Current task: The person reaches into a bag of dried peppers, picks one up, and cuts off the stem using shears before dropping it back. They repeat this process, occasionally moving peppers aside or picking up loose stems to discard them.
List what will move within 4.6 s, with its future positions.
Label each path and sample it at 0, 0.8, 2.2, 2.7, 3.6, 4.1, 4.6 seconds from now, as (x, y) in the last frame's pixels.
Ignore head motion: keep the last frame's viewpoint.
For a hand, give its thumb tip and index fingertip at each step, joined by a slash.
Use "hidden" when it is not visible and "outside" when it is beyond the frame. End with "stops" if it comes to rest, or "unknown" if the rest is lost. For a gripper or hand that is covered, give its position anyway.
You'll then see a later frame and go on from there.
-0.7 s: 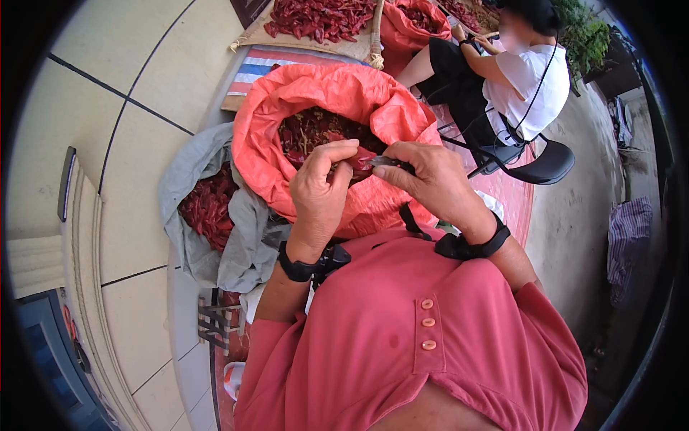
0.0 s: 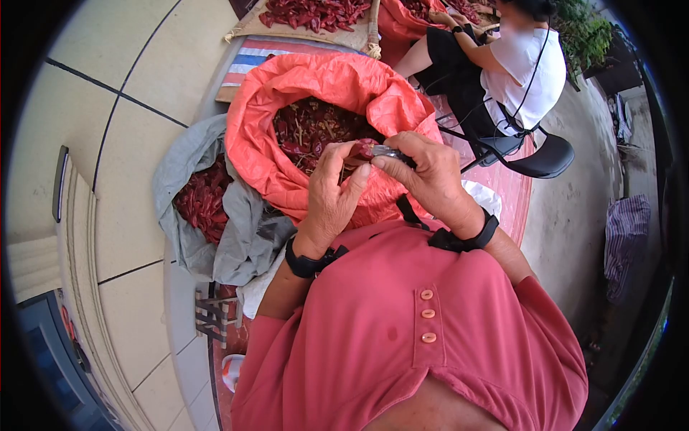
small metal shears: (392, 154) (396, 141) (385, 146) (366, 148) (406, 171) (478, 163) (452, 199)
dried red pepper: (363, 150) (339, 168) (333, 136) (339, 150) (373, 176) hidden hidden
left hand: (362, 158)/(363, 146) (329, 168)/(330, 157) (333, 145)/(325, 143) (351, 160)/(337, 145) (379, 184)/(374, 182) (299, 174)/(295, 162) (274, 169)/(267, 152)
right hand: (377, 166)/(385, 153) (382, 151)/(394, 141) (359, 154)/(366, 143) (350, 148)/(350, 136) (390, 164)/(388, 166) (463, 161)/(465, 162) (442, 205)/(441, 202)

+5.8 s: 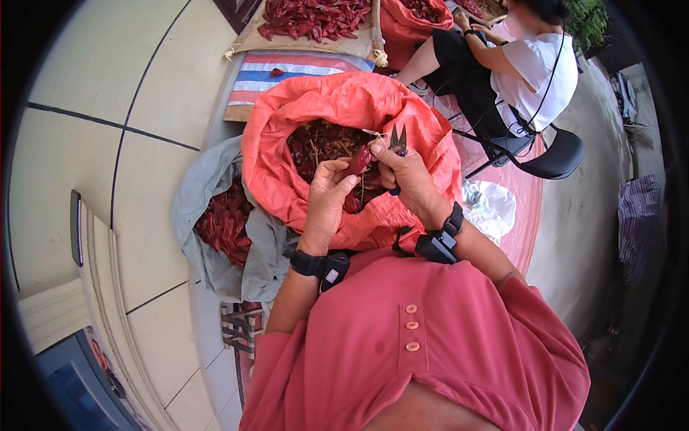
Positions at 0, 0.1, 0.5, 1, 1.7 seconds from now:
small metal shears: (397, 151) (390, 154) (364, 179) (393, 168) (487, 197)
dried red pepper: (358, 162) (355, 172) (358, 183) (364, 188) hidden
left hand: (356, 178)/(350, 164) (360, 180)/(351, 161) (366, 179)/(364, 176) (370, 190)/(364, 185) (245, 207)/(236, 194)
right hand: (376, 148)/(376, 151) (370, 154)/(372, 156) (365, 166)/(369, 166) (376, 167)/(376, 168) (474, 197)/(476, 194)

